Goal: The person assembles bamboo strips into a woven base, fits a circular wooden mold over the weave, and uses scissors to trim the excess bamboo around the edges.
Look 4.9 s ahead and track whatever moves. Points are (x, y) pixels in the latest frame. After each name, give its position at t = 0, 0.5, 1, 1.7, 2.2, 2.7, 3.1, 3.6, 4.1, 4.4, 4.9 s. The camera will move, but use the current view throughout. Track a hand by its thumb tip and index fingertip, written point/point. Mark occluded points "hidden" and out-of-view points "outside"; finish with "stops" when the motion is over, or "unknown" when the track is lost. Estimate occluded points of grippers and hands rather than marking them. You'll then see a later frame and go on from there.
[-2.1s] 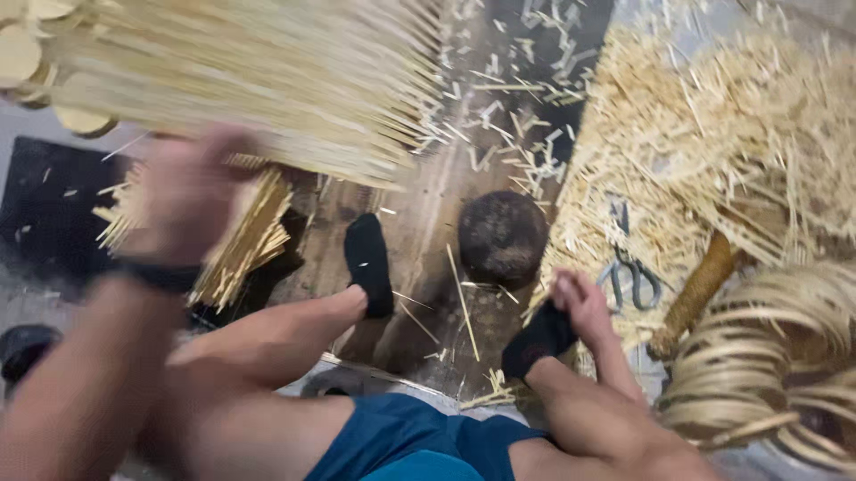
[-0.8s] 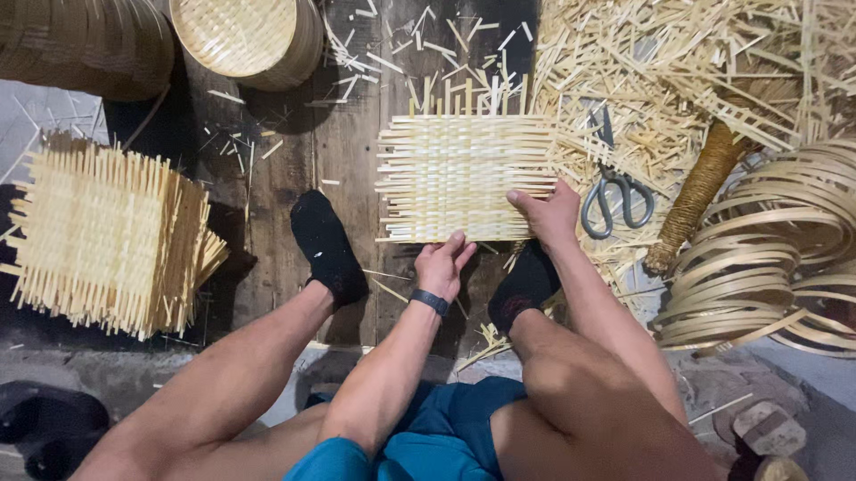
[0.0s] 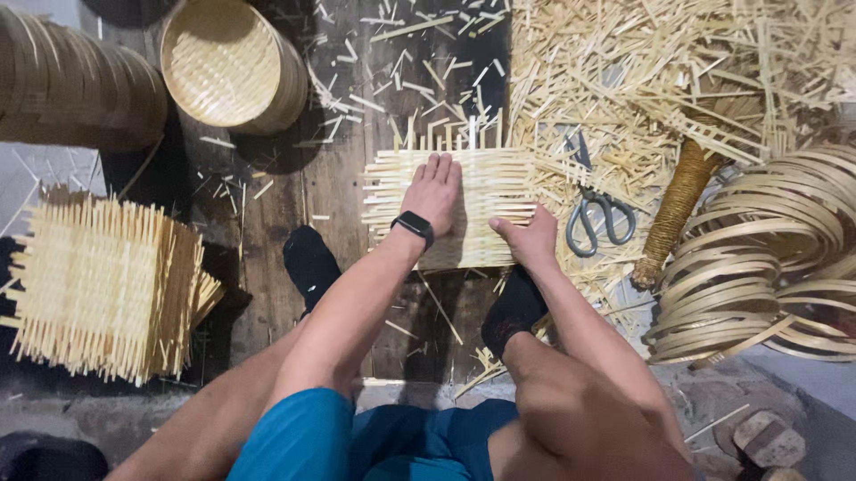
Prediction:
woven bamboo mat: (452, 204) (459, 198) (453, 210) (421, 221) stops
curved bamboo rim strip: hidden hidden hidden (710, 360) (736, 361) (552, 381) (459, 346) (447, 146) (410, 434) (400, 469) (418, 428)
left hand: (443, 197)/(453, 160) (477, 271)/(463, 268) (439, 257)/(441, 257) (460, 273)/(467, 274) (465, 279)/(467, 282) (435, 232)/(481, 203) (355, 218)/(380, 229) (261, 251)/(296, 266) (368, 279)/(397, 264) (392, 251)/(400, 303) (393, 246)/(415, 293)
right hand: (494, 220)/(506, 204) (499, 214)/(510, 199) (493, 220)/(508, 202) (711, 353)/(719, 350) (763, 357)/(762, 355) (711, 315)/(667, 349) (543, 214)/(520, 249) (439, 261)/(457, 230) (410, 308)/(416, 296) (385, 356)/(382, 351) (402, 327)/(400, 304)

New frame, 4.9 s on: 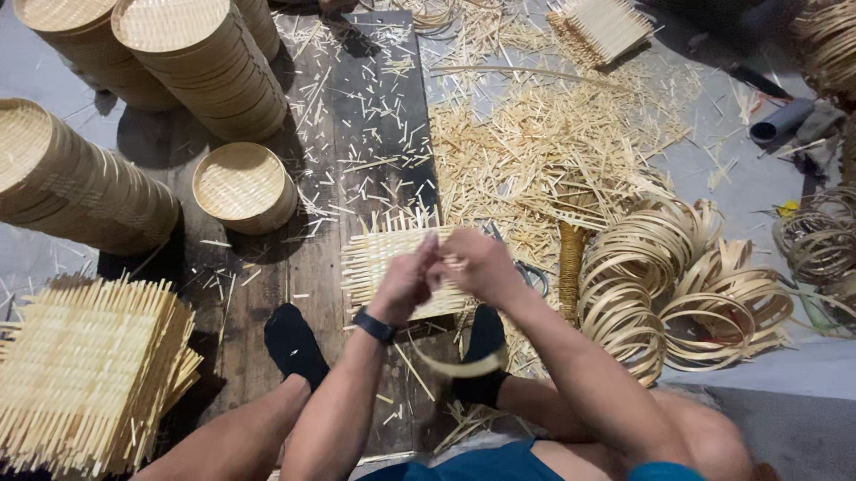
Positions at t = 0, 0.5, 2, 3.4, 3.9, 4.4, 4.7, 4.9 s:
woven bamboo mat: (399, 270) (399, 270) (399, 270) (399, 270) (399, 270) (399, 270) (429, 257) (430, 258)
curved bamboo rim strip: (455, 370) (438, 316) (425, 321) (424, 243) (422, 246) (423, 246) (431, 245) (438, 247)
left hand: (421, 235)/(436, 272) (373, 232)/(385, 250) (378, 285)/(374, 283) (379, 283)/(371, 281) (379, 286)/(372, 284) (380, 282)/(372, 279) (408, 249)/(404, 239) (419, 245)/(420, 241)
right hand: (437, 273)/(434, 259) (495, 217)/(476, 233) (453, 269)/(455, 261) (453, 269)/(456, 265) (455, 274)/(457, 269) (456, 268)/(462, 259) (410, 325)/(417, 276) (407, 324)/(410, 289)

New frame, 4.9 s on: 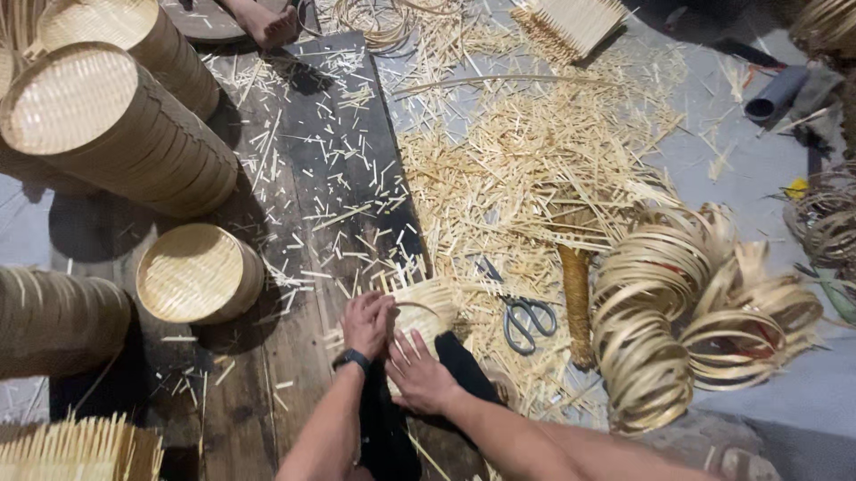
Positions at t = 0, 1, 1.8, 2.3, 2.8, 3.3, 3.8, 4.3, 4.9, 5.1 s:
woven bamboo mat: (404, 325) (397, 335) (407, 356) (407, 319) (389, 357) (394, 356) (394, 354) (397, 351) (414, 339) (413, 341)
round dark wooden mold: hidden hidden hidden (414, 344) (392, 347) (398, 343) (397, 346) (401, 346) (418, 336) (418, 338)
metal scissors: (512, 303) (512, 303) (512, 303) (512, 303) (503, 312) (516, 336) (559, 349) (536, 287) (483, 336) (467, 336)
left hand: (391, 307)/(391, 300) (382, 306)/(381, 303) (389, 305)/(382, 314) (410, 336)/(395, 321) (401, 344)/(365, 329) (426, 361)/(403, 316) (426, 360)/(391, 325) (430, 362)/(398, 323) (444, 358)/(422, 316) (442, 360)/(424, 318)
right hand: (392, 402)/(388, 360) (385, 399)/(377, 363) (403, 299)/(409, 306) (553, 277)/(568, 287) (512, 347)/(524, 324) (507, 369)/(517, 368) (553, 365)/(562, 370) (526, 297)/(538, 298) (491, 355)/(507, 334) (479, 354)/(492, 330)

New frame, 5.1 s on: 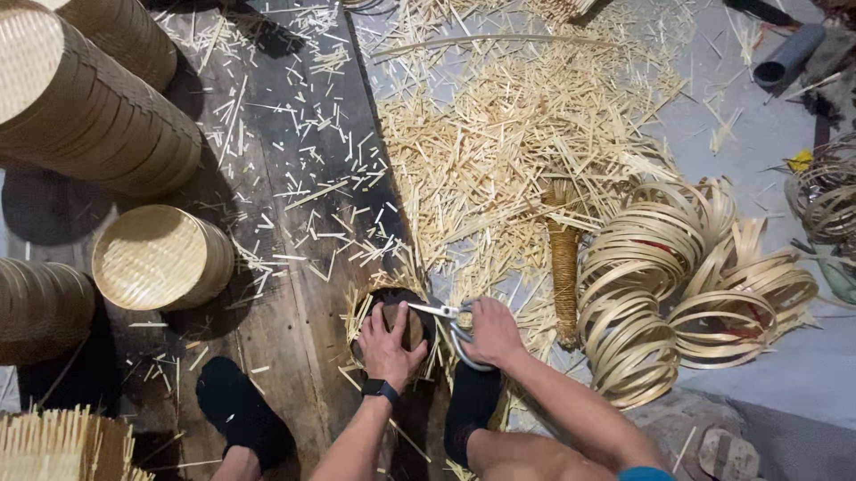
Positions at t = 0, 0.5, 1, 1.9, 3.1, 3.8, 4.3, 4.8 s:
woven bamboo mat: (393, 325) (395, 326) (390, 331) (376, 335) (377, 347) (380, 343) (386, 353) (390, 348)
round dark wooden mold: (399, 322) (400, 323) (392, 334) (379, 335) (376, 343) (383, 340) (389, 351) (393, 346)
metal scissors: (452, 317) (448, 303) (462, 304) (444, 307) (436, 315) (434, 309) (433, 306) (506, 283)
left hand: (424, 344)/(404, 301) (418, 356)/(414, 307) (409, 369)/(411, 310) (415, 364)/(396, 313) (398, 372)/(391, 319) (411, 362)/(394, 310) (395, 385)/(418, 334) (411, 363)/(398, 320)
right hand: (464, 336)/(478, 310) (464, 318)/(474, 295) (474, 314)/(484, 302) (464, 316)/(470, 303) (460, 327)/(471, 323) (448, 319)/(463, 299) (452, 323)/(461, 297) (499, 309)/(533, 286)

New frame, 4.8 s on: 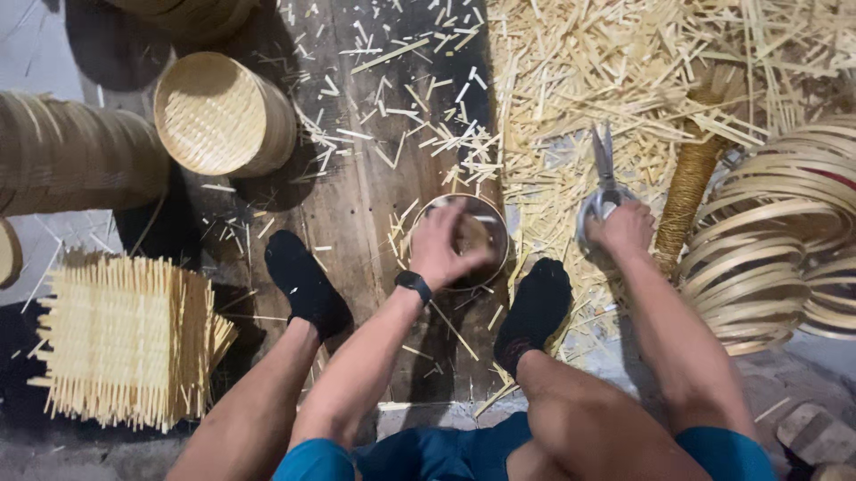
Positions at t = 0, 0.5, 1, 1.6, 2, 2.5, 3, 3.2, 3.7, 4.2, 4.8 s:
woven bamboo mat: (457, 240) (466, 251) (461, 252) (464, 238) (469, 232) (485, 215) (431, 219) (428, 222) (256, 104) (212, 107) (222, 94)
round dark wooden mold: (461, 239) (465, 251) (461, 250) (462, 234) (470, 228) (504, 219) (591, 213) (590, 221) (588, 225) (583, 223) (486, 212)
left hand: (477, 260)/(471, 213) (473, 202)/(467, 198) (420, 238)/(418, 237) (439, 270)/(443, 264) (442, 257)/(439, 262) (474, 225)/(468, 203) (415, 208)/(394, 193) (486, 240)/(465, 214) (287, 175)/(297, 155) (256, 168)/(259, 145) (438, 198)/(437, 189)
right hand: (588, 219)/(639, 200) (505, 236)/(507, 238) (503, 257)/(504, 255) (497, 258)/(493, 261) (504, 251)/(509, 264) (502, 227)/(509, 217) (558, 229)/(624, 190) (563, 231)/(626, 197) (560, 235)/(625, 202) (557, 234)/(624, 199) (533, 209)/(514, 200)

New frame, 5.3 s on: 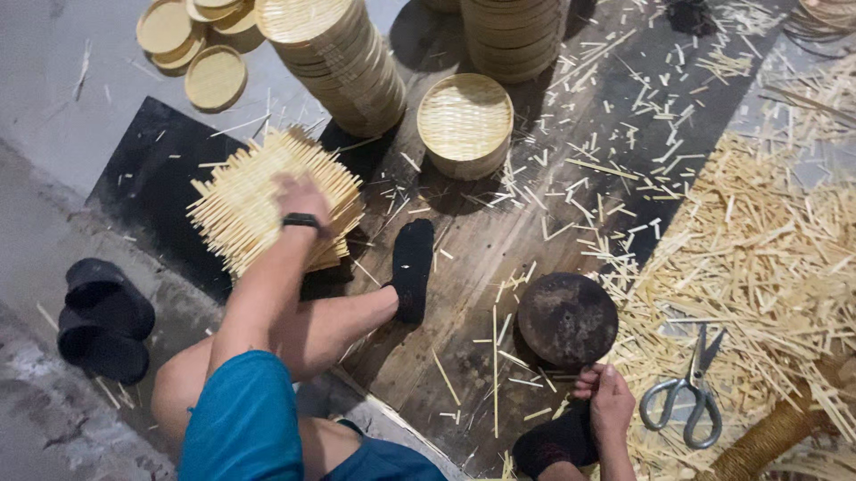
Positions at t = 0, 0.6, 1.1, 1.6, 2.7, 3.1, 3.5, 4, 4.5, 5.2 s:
woven bamboo mat: (272, 200) (272, 189) (571, 328) (574, 329) (607, 333) stops
curved bamboo rim strip: hidden hidden hidden hidden hidden outside outside (612, 480) outside (710, 304)
left hand: (328, 223)/(307, 169) (321, 186)/(315, 188) (544, 366)/(549, 360) (519, 305)/(516, 294) (563, 357)/(602, 338) (569, 360)/(603, 329) (746, 380)/(766, 388) (623, 309)/(638, 331) (650, 321)/(614, 382) (583, 240)/(607, 253)
right hand: (609, 367)/(590, 368) (615, 361)/(597, 364) (611, 365)/(613, 364) (604, 363)/(618, 355) outside outside outside (837, 409)/(804, 370) (622, 394)/(632, 392) (813, 374)/(777, 351)

